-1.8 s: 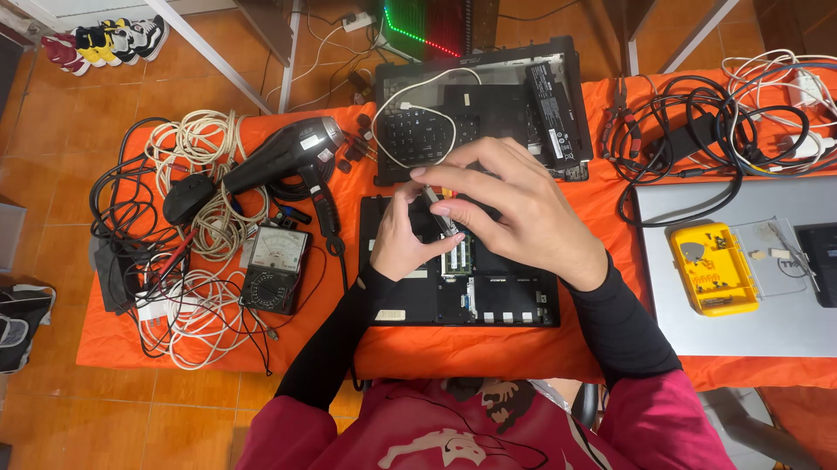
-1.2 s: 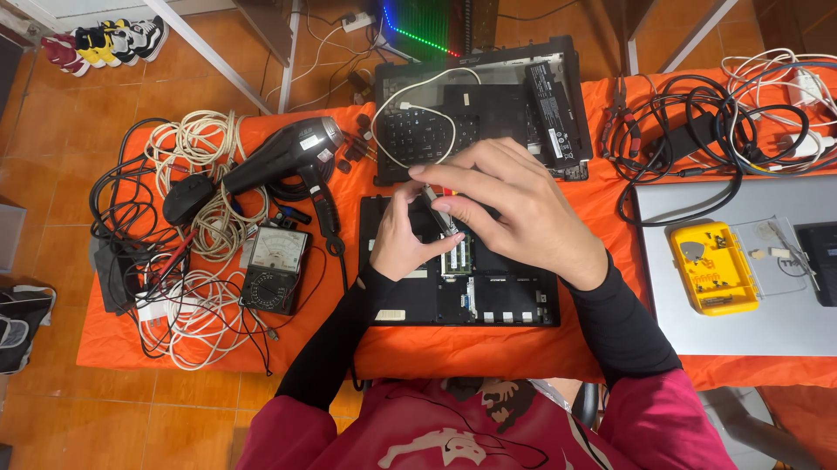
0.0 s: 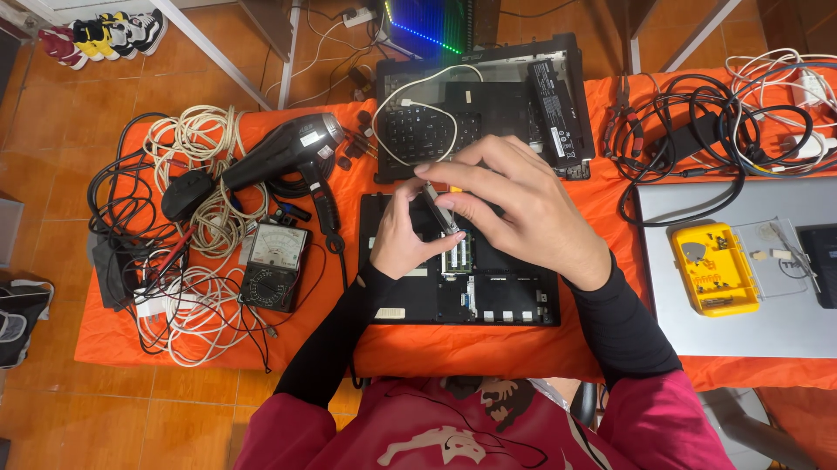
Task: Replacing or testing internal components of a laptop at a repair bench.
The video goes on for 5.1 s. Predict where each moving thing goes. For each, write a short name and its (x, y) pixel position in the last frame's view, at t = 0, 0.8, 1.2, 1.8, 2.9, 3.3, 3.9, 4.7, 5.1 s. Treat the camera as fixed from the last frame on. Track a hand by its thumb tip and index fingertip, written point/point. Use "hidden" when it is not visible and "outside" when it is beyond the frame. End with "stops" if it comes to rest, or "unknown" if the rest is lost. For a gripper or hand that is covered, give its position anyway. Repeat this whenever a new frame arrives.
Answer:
right hand: (442, 201)/(427, 171) (445, 199)/(428, 159) (441, 203)/(424, 169) (446, 198)/(427, 163) (450, 198)/(432, 160) (443, 202)/(428, 167) (449, 197)/(433, 155) (439, 204)/(422, 170) (452, 196)/(431, 155)

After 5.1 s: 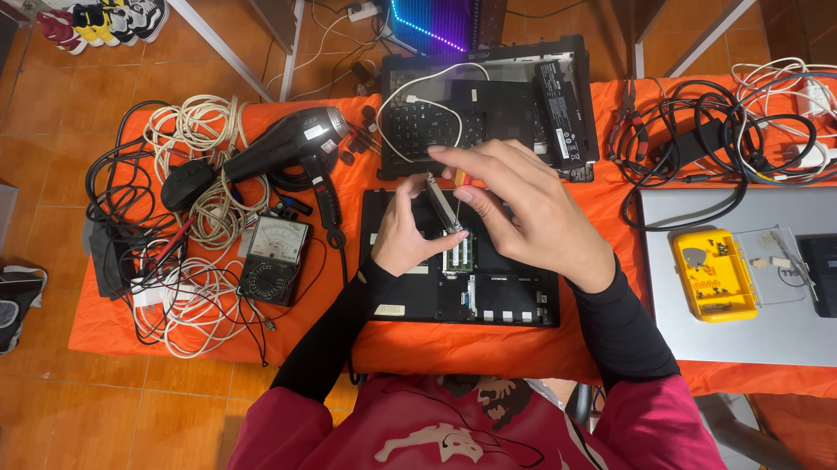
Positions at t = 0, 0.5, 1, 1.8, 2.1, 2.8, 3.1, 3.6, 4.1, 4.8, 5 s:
red and yellow screwdriver: (462, 187) (463, 187) (461, 187) (464, 184) (466, 183) (475, 176) (488, 168) (498, 165) (539, 147) (680, 180) (721, 192)
right hand: (459, 193)/(439, 151) (453, 196)/(438, 155) (456, 195)/(440, 151) (463, 187)/(445, 143) (463, 188)/(448, 142) (472, 178)/(467, 130) (481, 165)/(487, 124) (497, 159)/(506, 116) (553, 130)/(579, 85) (715, 176)/(781, 124) (757, 204)/(833, 164)

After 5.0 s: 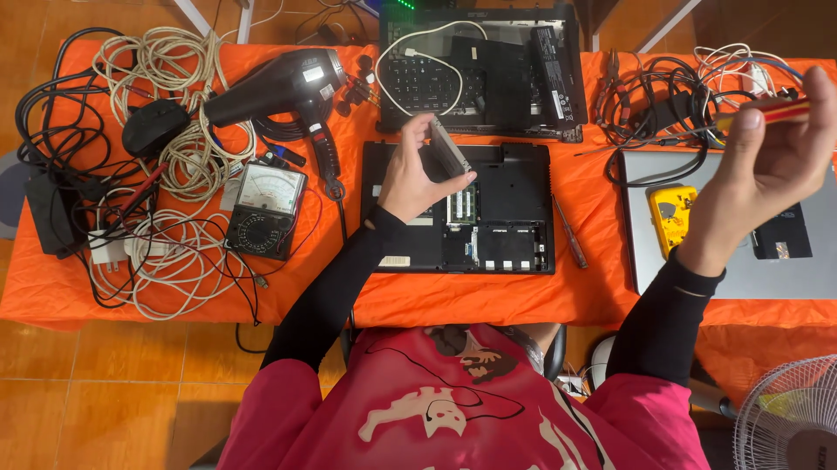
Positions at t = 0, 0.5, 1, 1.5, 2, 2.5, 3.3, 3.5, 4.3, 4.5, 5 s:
red and yellow screwdriver: (709, 127) (744, 151) (787, 157) (829, 240) (794, 282) (790, 287) (748, 256) (695, 202) (618, 119) (618, 125) (612, 123)
right hand: (738, 135)/(799, 98) (793, 150)/(807, 154) (833, 156)/outside outside outside (831, 304)/outside (802, 276)/(803, 274) (731, 209)/(753, 212) (646, 129)/(664, 132) (639, 144)/(655, 146) (633, 143)/(652, 145)

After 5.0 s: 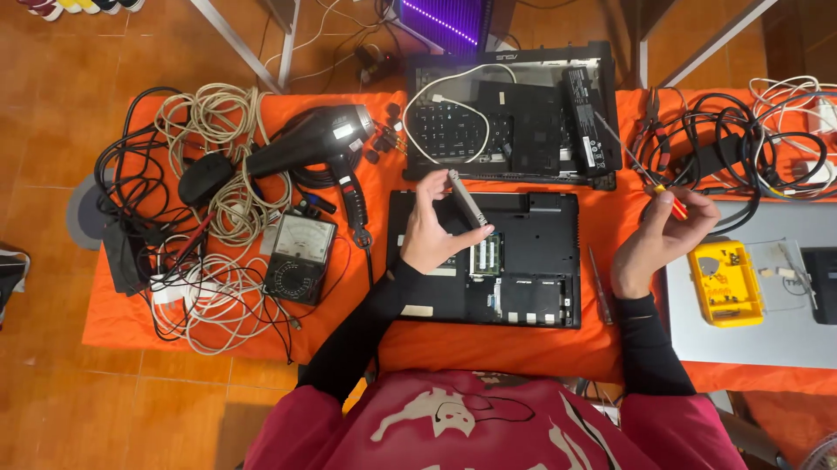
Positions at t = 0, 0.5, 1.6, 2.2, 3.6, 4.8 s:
hard drive in metal caddy: (464, 202) (466, 205) (462, 205) (465, 207) (506, 228) (504, 232)
red and yellow screwdriver: (643, 174) (631, 176) (615, 178) (606, 268) (602, 245) (602, 245)
left hand: (488, 231)/(442, 170) (488, 235)/(443, 172) (486, 231)/(441, 172) (488, 237)/(443, 173) (485, 214)/(500, 185) (489, 217)/(508, 195)
right hand: (666, 195)/(688, 197) (651, 192)/(671, 192) (635, 196)/(654, 192) (606, 280)/(611, 267) (495, 256)/(510, 195) (494, 257)/(511, 199)

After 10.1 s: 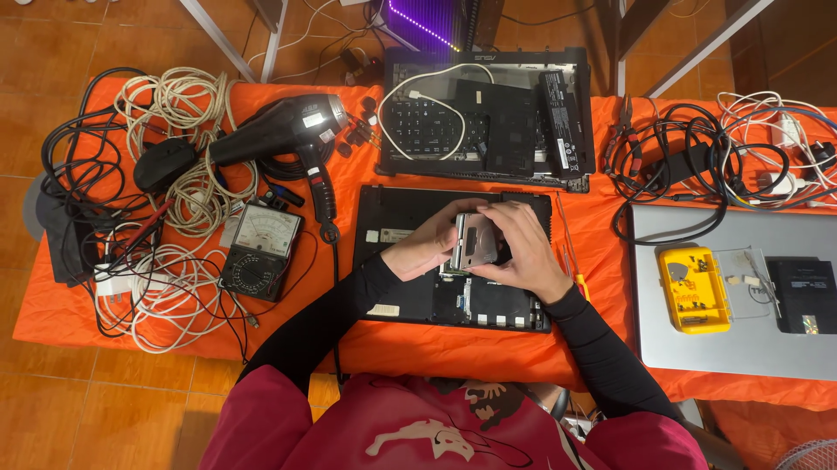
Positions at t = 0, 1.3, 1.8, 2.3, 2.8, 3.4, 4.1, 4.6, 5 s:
hard drive in metal caddy: (476, 243) (481, 243) (479, 239) (479, 235) (477, 235) (481, 240) (477, 238) (465, 228) (484, 208)
left hand: (448, 232)/(484, 205) (464, 268)/(487, 202) (466, 262)/(482, 198) (472, 262)/(478, 190) (475, 262)/(475, 192) (481, 272)/(482, 191) (474, 266)/(478, 191) (469, 252)/(464, 181) (472, 222)/(481, 211)
right hand: (467, 269)/(485, 209) (472, 268)/(491, 208) (469, 270)/(486, 207) (472, 263)/(487, 203) (471, 262)/(485, 202) (474, 261)/(488, 210) (470, 260)/(488, 209) (479, 244)/(480, 216) (498, 216)/(503, 202)

